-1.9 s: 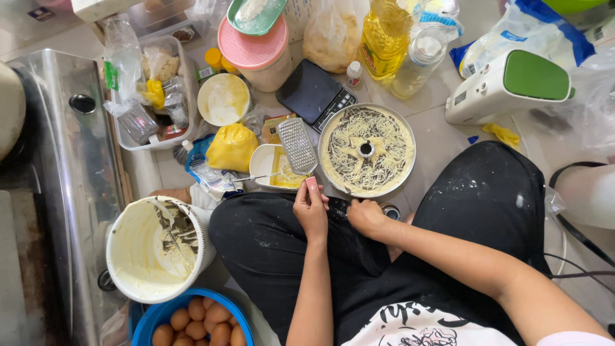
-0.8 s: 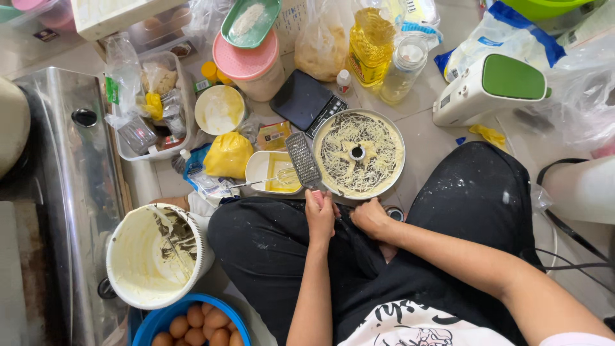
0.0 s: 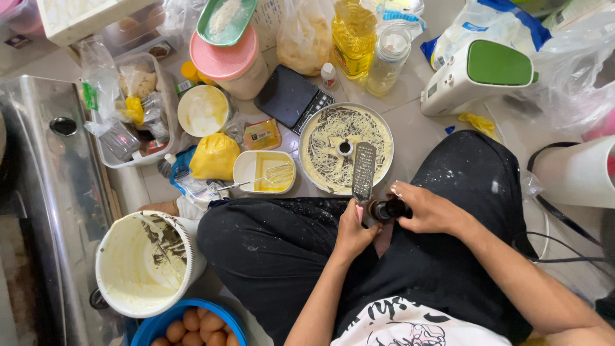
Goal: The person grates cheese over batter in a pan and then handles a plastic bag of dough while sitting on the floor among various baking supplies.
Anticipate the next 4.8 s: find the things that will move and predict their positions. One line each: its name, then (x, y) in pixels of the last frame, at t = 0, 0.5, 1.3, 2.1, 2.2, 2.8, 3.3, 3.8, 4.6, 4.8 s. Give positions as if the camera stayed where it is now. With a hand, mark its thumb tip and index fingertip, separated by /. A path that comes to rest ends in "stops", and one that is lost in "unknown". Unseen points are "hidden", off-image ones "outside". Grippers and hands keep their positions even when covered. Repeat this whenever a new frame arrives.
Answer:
metal grater with pink handle: (363, 177) (366, 178) (281, 166) (222, 154) (218, 155) (188, 156) (192, 152) (157, 134) stops
brown bottle with black cap: (387, 210) (381, 210) (410, 145) (416, 114) stops
left hand: (379, 226)/(367, 209) (386, 222)/(373, 207) (329, 196)/(316, 197) (282, 183)/(270, 182) (281, 181)/(270, 181) (283, 171)/(242, 161) (270, 169)/(240, 160) (217, 153)/(192, 147) (195, 143)/(165, 139) (189, 154)/(179, 149)
right hand: (397, 221)/(390, 198) (382, 224)/(390, 208) (416, 147)/(423, 138) (317, 136)/(312, 127) (324, 149)/(329, 120) (330, 146)/(333, 115) (315, 149)/(311, 124) (250, 150)/(233, 128) (234, 154)/(219, 137) (236, 156)/(223, 140)

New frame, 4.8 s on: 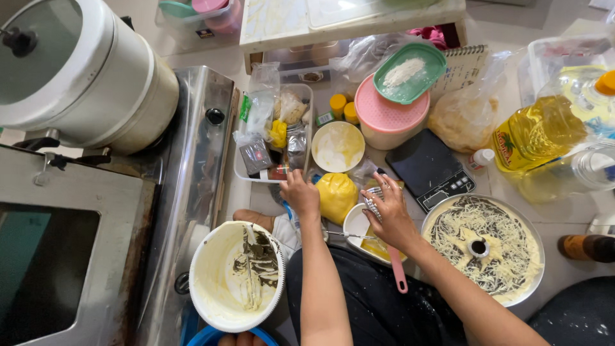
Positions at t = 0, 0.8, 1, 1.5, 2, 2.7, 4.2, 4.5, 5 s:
small clear bag of pale flakes: (291, 108) (291, 108) (291, 108) (291, 108) (327, 107) (323, 102) outside outside outside
clear plastic bin of ingredient packets: (275, 135) (298, 152) stops
left hand: (309, 182)/(302, 175) (324, 200)/(326, 200) (331, 190)/(326, 196) (333, 140)/(329, 130) (321, 134)/(317, 114) (327, 131)/(318, 113) outside/(519, 325) (507, 340)/(504, 337) outside
right hand: (364, 211)/(360, 192) (351, 203)/(347, 189) (350, 193)/(348, 179) (348, 163)/(347, 144) (354, 157)/(354, 140) (356, 151)/(356, 132) (529, 332)/(538, 339) outside/(582, 334) outside/(545, 329)

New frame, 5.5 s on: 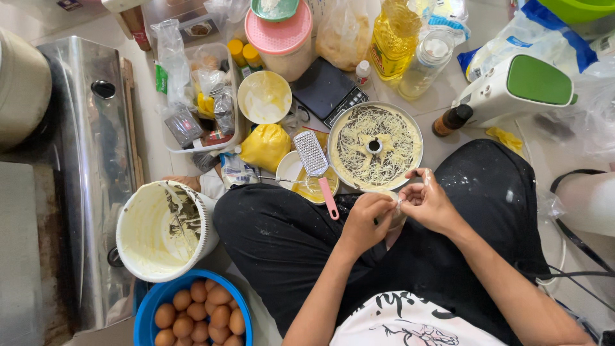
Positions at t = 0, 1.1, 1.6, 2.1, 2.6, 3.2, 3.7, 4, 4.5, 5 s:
small clear bag of pale flakes: (392, 211) (388, 213) (392, 218) (387, 214) (389, 218) (379, 214) (376, 201) (373, 201) (373, 202) (319, 166)
left hand: (395, 210)/(396, 207) (383, 209)/(388, 200) (393, 212)/(388, 208) (380, 209)/(383, 200) (379, 207)/(378, 206) (377, 203)/(383, 198) (371, 201)/(365, 202) (367, 193)/(367, 197) (341, 185)/(381, 202) (293, 160)/(302, 142)
right hand: (400, 205)/(407, 177) (392, 203)/(396, 184) (390, 208)/(394, 191) (387, 204)/(393, 183) (383, 203)/(389, 178) (378, 210)/(378, 177) (389, 199)/(395, 173) (389, 198)/(398, 168) (380, 211)/(389, 197) (409, 224)/(415, 163)

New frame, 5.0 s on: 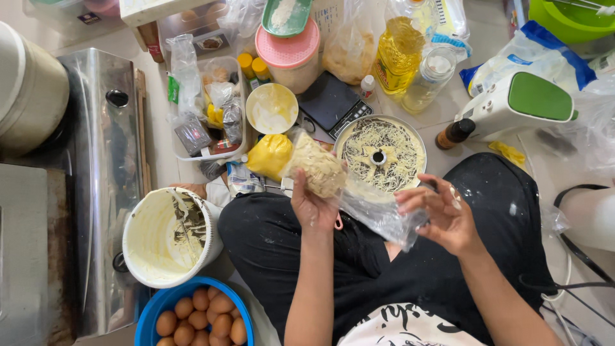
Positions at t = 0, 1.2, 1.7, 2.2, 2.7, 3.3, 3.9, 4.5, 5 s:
metal grater with pink handle: (337, 220) (337, 220) (337, 220) (337, 220) (337, 220) (337, 220) (337, 220) (318, 158) (314, 144)
small clear bag of pale flakes: (325, 175) (325, 176) (333, 181) (323, 183) (313, 184) (313, 188) (309, 188) (296, 191) (288, 188)
left hand: (300, 168)/(309, 151) (281, 178)/(298, 148) (324, 187)/(319, 155) (321, 182)/(307, 164) (318, 180)/(301, 165) (318, 186)/(303, 170) (311, 186)/(297, 171) (293, 188)/(278, 175) (287, 187)/(272, 177)
right hand: (414, 233)/(419, 174) (391, 183)/(394, 152) (383, 190)/(390, 152) (380, 188)/(385, 154) (368, 203)/(366, 192) (362, 230)/(368, 226) (362, 217)/(386, 224) (328, 198)/(331, 203) (320, 191)/(324, 185)

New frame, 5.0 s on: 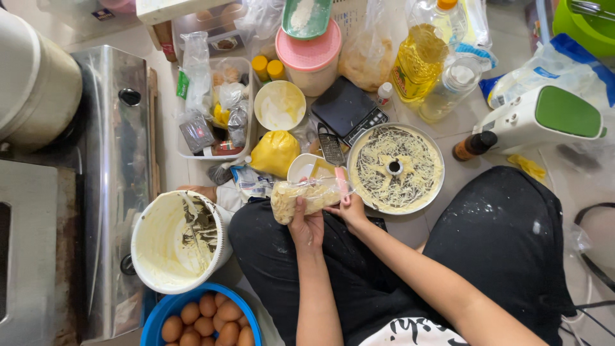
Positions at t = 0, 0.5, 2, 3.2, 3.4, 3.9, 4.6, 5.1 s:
metal grater with pink handle: (332, 152) (327, 137) stops
small clear bag of pale flakes: (303, 196) (306, 194) (337, 196) (345, 193) (345, 192) (346, 191) (335, 189) (334, 189)
left hand: (302, 195)/(286, 183) (306, 192)/(287, 181) (342, 197)/(323, 178) (352, 192)/(335, 177) (350, 190)/(335, 176) (348, 186)/(340, 174) (330, 188)/(327, 175) (328, 189)/(324, 176)
right hand: (332, 198)/(336, 192) (338, 198)/(336, 191) (388, 198)/(385, 192) (378, 195)/(385, 147) (378, 189)/(388, 147) (379, 182)/(390, 145) (396, 139)/(402, 122) (376, 142)/(379, 122)

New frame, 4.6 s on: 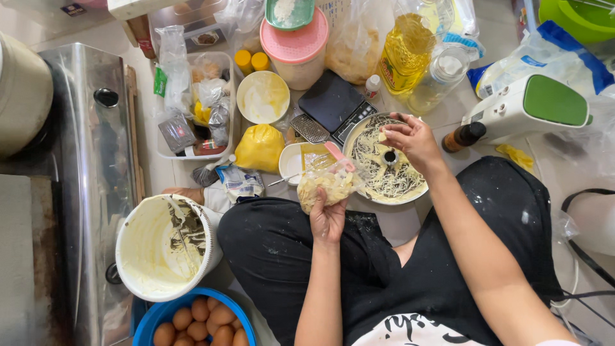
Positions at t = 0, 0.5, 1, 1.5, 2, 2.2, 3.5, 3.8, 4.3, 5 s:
right hand: (385, 134)/(391, 115) (366, 136)/(368, 116) (368, 128)/(366, 116) (375, 126)/(371, 121) (395, 124)/(396, 110) (397, 125)/(400, 111) (420, 132)/(420, 122) (417, 136)/(412, 126) (395, 130)/(389, 122) (423, 152)/(422, 141)

